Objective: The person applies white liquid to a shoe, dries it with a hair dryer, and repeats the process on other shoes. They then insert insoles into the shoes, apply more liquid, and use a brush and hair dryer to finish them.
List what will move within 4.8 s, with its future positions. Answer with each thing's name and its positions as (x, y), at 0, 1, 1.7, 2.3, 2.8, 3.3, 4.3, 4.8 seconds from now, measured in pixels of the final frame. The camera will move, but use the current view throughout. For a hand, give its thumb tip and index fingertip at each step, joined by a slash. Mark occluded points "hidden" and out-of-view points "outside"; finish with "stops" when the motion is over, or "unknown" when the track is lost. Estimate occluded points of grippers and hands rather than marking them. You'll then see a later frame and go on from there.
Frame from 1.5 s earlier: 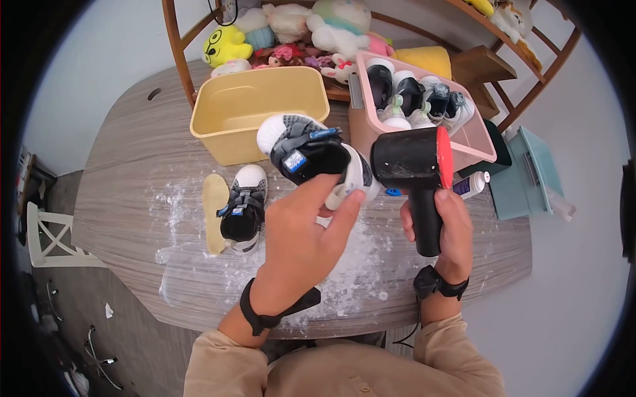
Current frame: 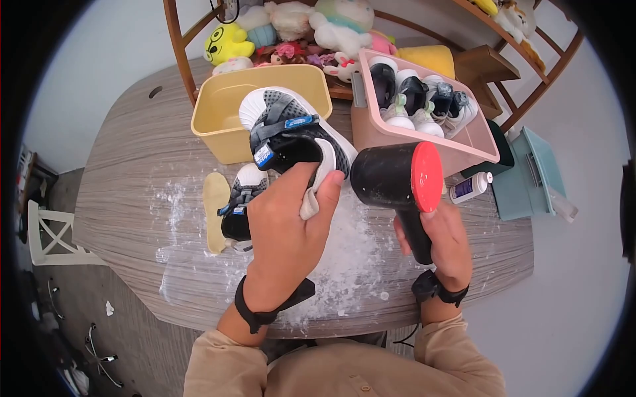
black and white child's sneaker: (296, 137) (314, 116) (327, 116) (333, 120) (324, 122) (311, 120) (338, 129) (356, 127)
black and red hair dryer: (401, 185) (407, 189) (414, 177) (417, 178) (408, 189) (402, 197) (420, 164) (438, 150)
left hand: (339, 179)/(323, 174) (333, 177)/(323, 175) (344, 185)/(332, 177) (344, 188)/(333, 178) (338, 185)/(325, 181) (326, 178)/(313, 177) (360, 202)/(349, 196) (365, 197)/(353, 194)
right hand: (426, 204)/(400, 214) (424, 215)/(407, 211) (436, 199)/(412, 205) (438, 202)/(415, 205) (431, 212)/(412, 215) (428, 219)/(408, 220) (445, 181)/(409, 192) (458, 171)/(419, 163)

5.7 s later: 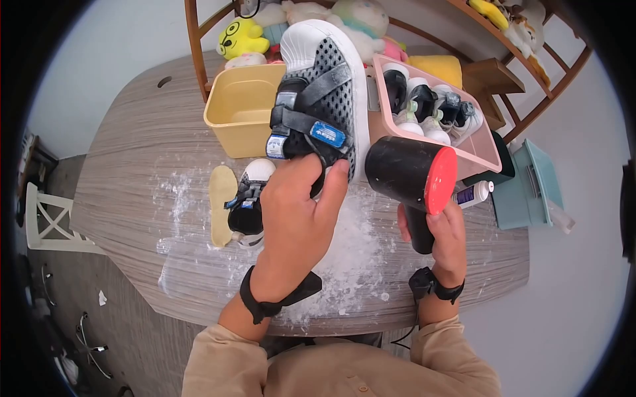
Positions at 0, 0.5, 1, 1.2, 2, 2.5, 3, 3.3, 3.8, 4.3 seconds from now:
black and white child's sneaker: (320, 101) (364, 138) (323, 110) (321, 110) (358, 130) (320, 116) (355, 141) (362, 145) (357, 126) (356, 127)
black and red hair dryer: (411, 180) (444, 161) (404, 190) (403, 191) (438, 166) (401, 192) (426, 170) (431, 162) (436, 160) (438, 161)
left hand: (342, 172)/(329, 183) (378, 203)/(364, 208) (339, 173)/(326, 179) (338, 175)/(323, 184) (366, 195)/(348, 201) (339, 172)/(323, 184) (375, 206)/(359, 209) (378, 208)/(363, 211) (364, 198)/(351, 197) (366, 201)/(353, 198)
right hand: (432, 206)/(407, 199) (461, 188)/(430, 182) (423, 214)/(406, 215) (421, 217)/(405, 215) (458, 189)/(429, 185) (419, 216)/(403, 216) (444, 193)/(418, 193) (449, 184)/(420, 185) (457, 182)/(416, 172) (456, 191)/(421, 177)

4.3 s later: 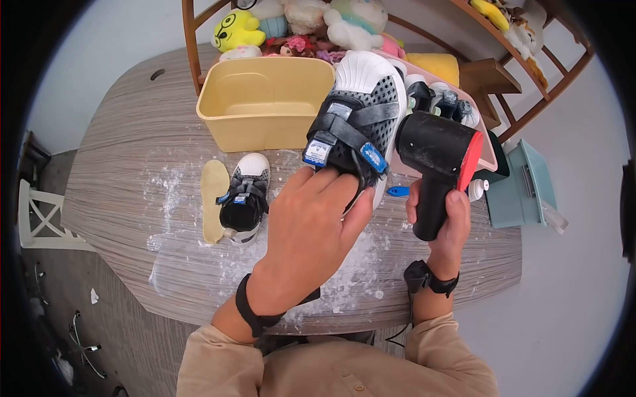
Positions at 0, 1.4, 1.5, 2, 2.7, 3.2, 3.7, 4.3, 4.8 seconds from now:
black and white child's sneaker: (356, 121) (366, 130) (371, 134) (387, 145) (387, 148) (381, 143) (389, 151) (387, 153) (380, 151)
black and red hair dryer: (438, 158) (451, 158) (456, 157) (469, 156) (468, 158) (462, 159) (467, 154) (465, 155) (459, 158)
left hand: (365, 198)/(352, 195) (369, 213)/(357, 211) (370, 216)/(360, 213) (370, 225)/(367, 217) (367, 225)/(363, 217) (364, 220)/(360, 212) (369, 223)/(366, 217) (368, 222)/(364, 217) (367, 217)/(357, 213)
right hand: (456, 189)/(420, 174) (469, 191)/(434, 173) (472, 189)/(437, 173) (485, 183)/(450, 170) (485, 184)/(453, 171) (479, 184)/(447, 175) (485, 178)/(452, 172) (484, 179)/(453, 177) (475, 184)/(448, 188)

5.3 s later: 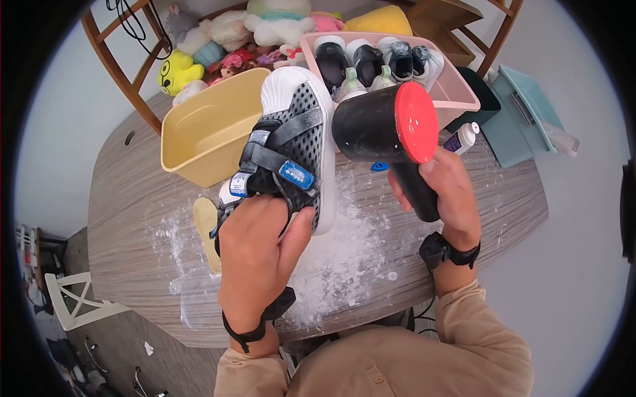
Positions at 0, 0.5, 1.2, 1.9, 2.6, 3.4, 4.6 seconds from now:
black and white child's sneaker: (291, 149) (306, 154) (324, 156) (299, 160) (288, 163) (285, 168) (287, 153)
black and red hair dryer: (390, 132) (408, 112) (423, 110) (396, 130) (382, 175) (380, 153) (388, 128)
left hand: (307, 219)/(286, 224) (318, 232)/(299, 236) (325, 234)/(307, 235) (315, 223)/(292, 231) (306, 215)/(282, 231) (306, 214)/(283, 229) (312, 215)/(291, 226)
right hand: (422, 157)/(393, 160) (439, 134)/(407, 145) (457, 128)/(410, 132) (430, 150)/(401, 163) (415, 191)/(395, 193) (412, 171)/(391, 176) (422, 141)/(392, 160)

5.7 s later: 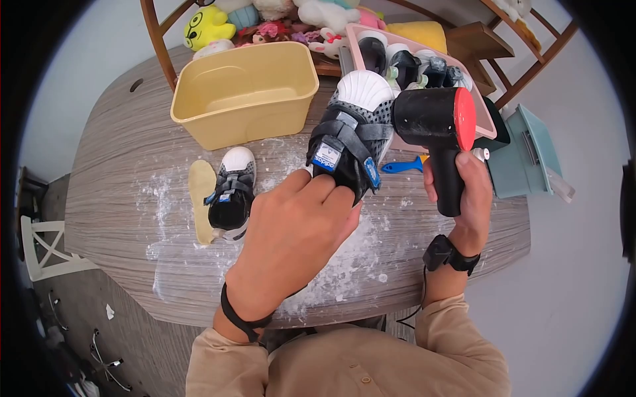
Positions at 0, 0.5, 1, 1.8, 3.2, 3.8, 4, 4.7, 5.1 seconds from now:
black and white child's sneaker: (353, 135) (359, 142) (359, 142) (353, 141) (341, 131) (336, 126) (336, 126) (336, 123) (334, 121)
black and red hair dryer: (436, 130) (440, 125) (440, 127) (435, 134) (425, 143) (421, 149) stops
left hand: (346, 212)/(336, 209) (352, 216)/(339, 216) (351, 215)/(338, 215) (349, 212)/(336, 212) (342, 201)/(326, 205) (341, 200)/(326, 200) (340, 200)/(325, 199) (346, 197)/(325, 202) (340, 198)/(324, 197)
right hand: (462, 151)/(432, 160) (465, 144)/(432, 144) (464, 146)/(434, 150) (457, 154)/(433, 161) (450, 165)/(426, 169) (450, 170)/(424, 177) (449, 172)/(424, 179) (459, 168)/(422, 166) (451, 174)/(425, 171)

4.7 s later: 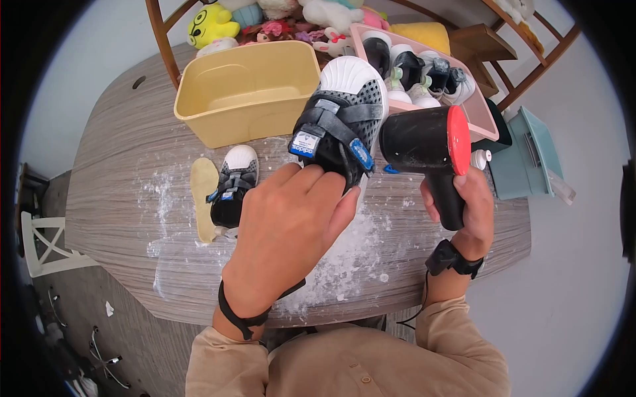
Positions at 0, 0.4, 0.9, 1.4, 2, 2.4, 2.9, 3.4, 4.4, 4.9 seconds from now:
black and white child's sneaker: (341, 122) (339, 121) (338, 122) (337, 127) (334, 129) (332, 129) (332, 132) (334, 133) (332, 135) hidden
black and red hair dryer: (428, 149) (426, 153) (424, 157) (420, 164) (419, 171) (418, 175) (417, 179) (417, 183) (414, 191) (412, 200)
right hand: (463, 169)/(425, 166) (454, 175)/(428, 171) (454, 181)/(426, 178) (451, 188)/(424, 185) (453, 192)/(424, 194) (452, 195)/(424, 197) (452, 199)/(424, 199) (450, 202)/(427, 203) (448, 213)/(427, 211) (444, 222)/(426, 215)

